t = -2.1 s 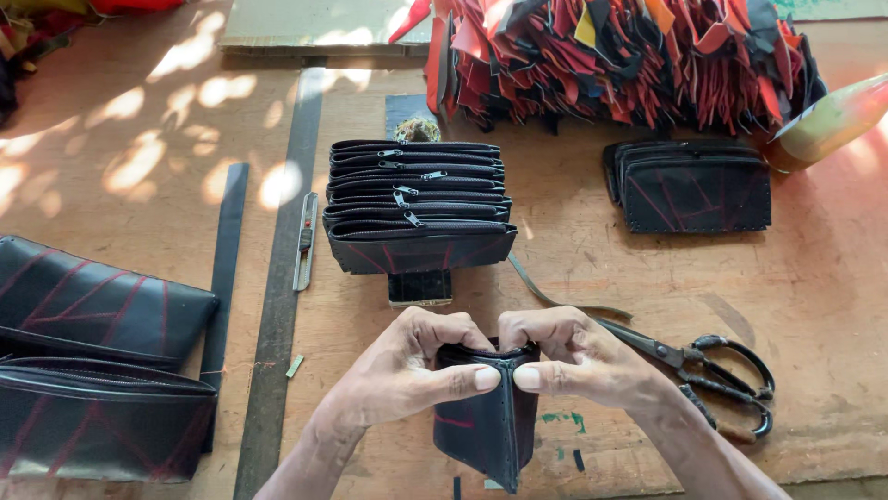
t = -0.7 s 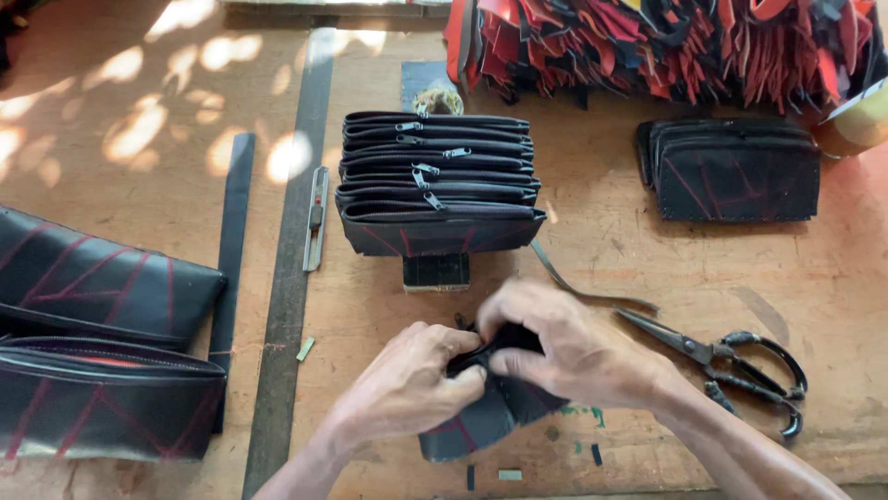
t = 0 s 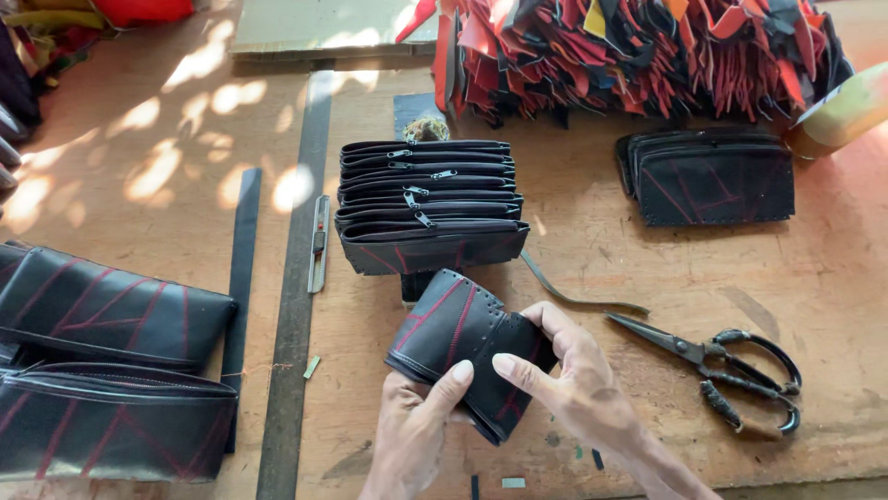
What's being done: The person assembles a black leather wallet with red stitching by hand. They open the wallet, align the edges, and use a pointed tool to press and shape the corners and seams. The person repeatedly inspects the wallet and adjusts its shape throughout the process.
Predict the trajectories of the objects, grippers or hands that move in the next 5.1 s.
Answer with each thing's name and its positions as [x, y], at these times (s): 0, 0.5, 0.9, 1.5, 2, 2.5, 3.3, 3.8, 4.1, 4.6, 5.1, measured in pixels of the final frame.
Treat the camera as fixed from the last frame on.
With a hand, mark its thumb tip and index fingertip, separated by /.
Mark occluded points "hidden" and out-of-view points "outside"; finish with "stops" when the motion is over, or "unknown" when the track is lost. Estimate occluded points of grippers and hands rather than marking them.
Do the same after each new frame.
black leather wallet with red stitching and orange lining: [469, 354] [493, 359] [482, 380] [489, 387] [502, 390] [507, 391] [502, 392] [499, 396] [494, 395] [491, 393] [498, 399]
left hand: [464, 366]/[466, 340] [520, 417]/[502, 382] [478, 361]/[475, 327] [483, 334]/[491, 341] [457, 439]/[476, 412] [455, 335]/[475, 309] [485, 337]/[486, 309] [485, 336]/[483, 308] [475, 337]/[477, 307] [470, 335]/[478, 307] [473, 332]/[482, 316]
right hand: [498, 364]/[505, 341] [511, 345]/[518, 330] [497, 351]/[495, 341] [490, 346]/[494, 346] [551, 349]/[550, 318] [536, 351]/[519, 329] [507, 361]/[512, 330] [509, 351]/[506, 319] [488, 328]/[483, 309] [488, 328]/[483, 309] [490, 334]/[491, 321]

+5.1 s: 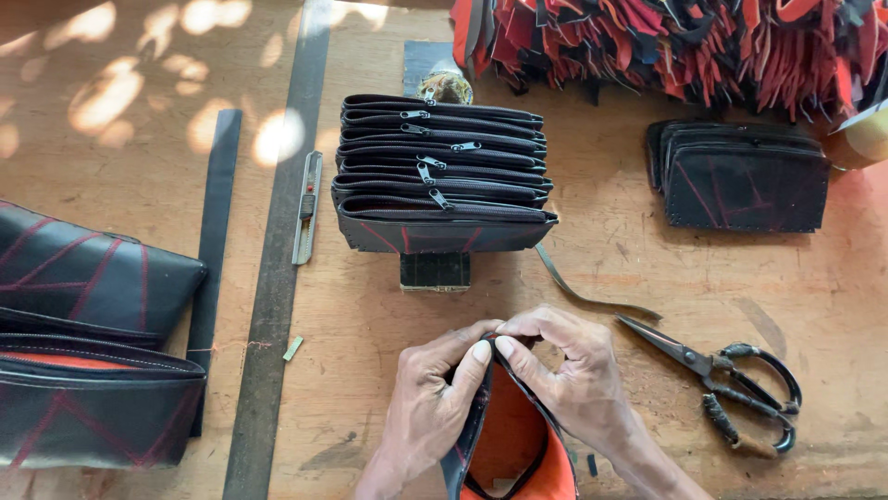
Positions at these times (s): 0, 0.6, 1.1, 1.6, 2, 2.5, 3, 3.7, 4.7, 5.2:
black leather wallet with red stitching and orange lining: [508, 424] [506, 432] [500, 434] [501, 442] [497, 443] [496, 421] [504, 411] [496, 408] [498, 430] [498, 430]
left hand: [486, 346]/[495, 326] [480, 350]/[493, 326] [484, 350]/[492, 324] [479, 390]/[474, 324] [479, 390]/[473, 324] [480, 349]/[467, 281] [487, 383]/[463, 309] [489, 387]/[466, 310] [489, 429]/[458, 337] [491, 432]/[459, 337]
right hand: [503, 348]/[505, 332] [509, 364]/[510, 346] [504, 364]/[512, 354] [515, 395]/[509, 358] [506, 398]/[506, 363] [499, 361]/[510, 329] [519, 388]/[524, 338] [506, 382]/[518, 350] [522, 438]/[529, 361] [520, 439]/[527, 361]

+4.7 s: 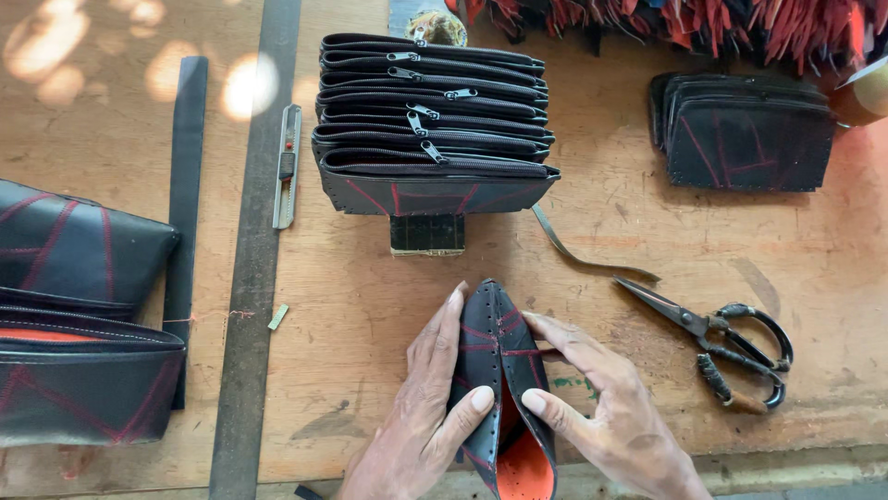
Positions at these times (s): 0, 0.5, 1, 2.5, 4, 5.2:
black leather wallet with red stitching and orange lining: [501, 389] [501, 389] [499, 388] [499, 388] [497, 372] [510, 371]
left hand: [492, 387]/[457, 295] [494, 391]/[458, 295] [494, 390]/[456, 293] [496, 382]/[466, 285] [496, 378]/[473, 306] [518, 383]/[490, 302]
right hand: [525, 396]/[531, 319] [523, 397]/[529, 319] [519, 397]/[526, 320] [507, 371]/[521, 329] [516, 357]/[544, 343] [547, 350]/[547, 314]

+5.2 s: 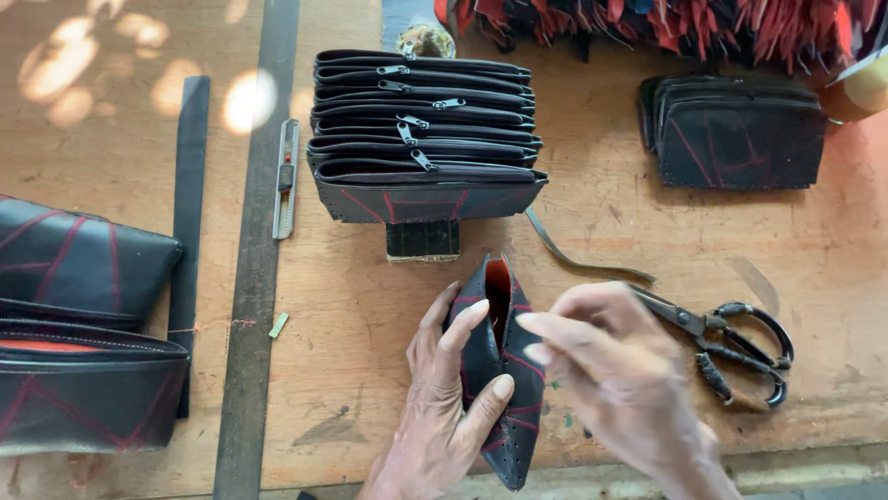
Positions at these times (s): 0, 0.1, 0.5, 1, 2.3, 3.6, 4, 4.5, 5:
left hand: [509, 384]/[479, 305] [507, 386]/[479, 306] [507, 381]/[477, 302] [499, 367]/[470, 318] [493, 361]/[472, 319] [489, 344]/[481, 326] [493, 339]/[474, 324] [497, 328]/[487, 270] [494, 310]/[489, 271]
right hand: [535, 350]/[534, 314] [509, 348]/[501, 310] [541, 383]/[542, 377] [533, 358]/[555, 336] [517, 358]/[547, 347] [512, 342]/[541, 335] [507, 339]/[542, 340] [513, 324]/[545, 325] [520, 310]/[537, 320]

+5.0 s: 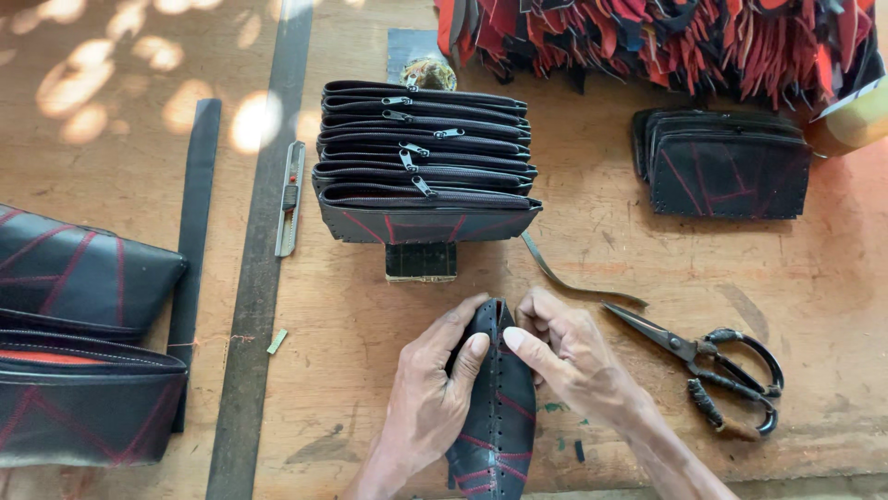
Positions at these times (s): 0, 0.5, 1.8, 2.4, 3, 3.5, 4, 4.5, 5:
black leather wallet with red stitching and orange lining: [494, 407] [498, 401] [500, 405] [488, 395] [488, 393] [487, 401] [486, 411] [502, 420] [523, 415]
left hand: [486, 335]/[482, 296] [493, 331]/[488, 294] [492, 326]/[489, 294] [486, 319]/[487, 296] [490, 320]/[488, 292] [486, 324]/[487, 294] [492, 341]/[490, 286] [523, 447]/[465, 311] [511, 425]/[489, 311]
right hand: [512, 335]/[528, 345] [508, 334]/[536, 339] [513, 314]/[511, 309] [514, 316]/[512, 305] [514, 321]/[518, 316] [508, 312]/[507, 311] [497, 316]/[507, 314] [521, 383]/[526, 386] [518, 378]/[538, 373]

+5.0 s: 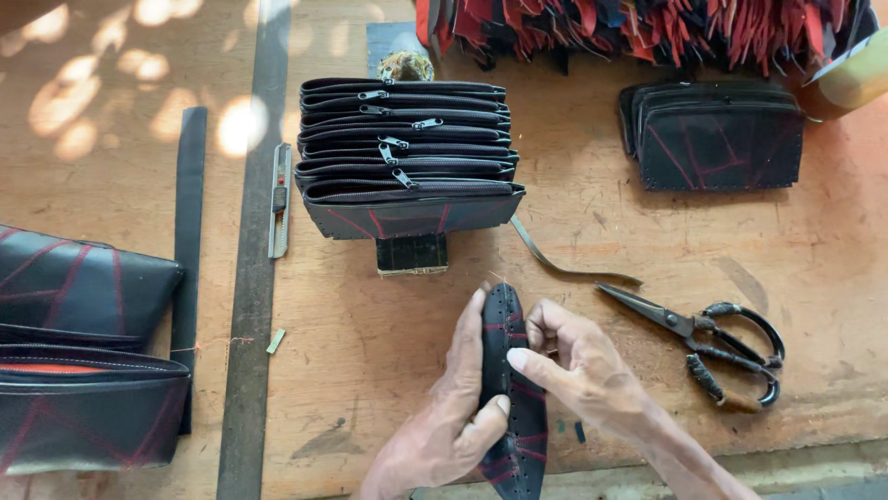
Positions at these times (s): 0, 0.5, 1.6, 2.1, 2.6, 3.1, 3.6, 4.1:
black leather wallet with red stitching and orange lining: [512, 393] [515, 387] [543, 400] [543, 400] [543, 400] [500, 368] [509, 359] [464, 368]
left hand: [504, 405]/[476, 294] [506, 399]/[476, 291] [503, 323]/[468, 267] [588, 317]/[573, 311] [387, 301]/[370, 265] [463, 329]/[440, 288] [427, 315]/[429, 273] [456, 399]/[471, 319]
right hand: [512, 360]/[532, 354] [501, 252]/[499, 233] [620, 310]/[598, 279] [602, 373]/[590, 296] [501, 400]/[575, 261] [509, 420]/[525, 299] [528, 386]/[522, 308] [521, 408]/[501, 344]

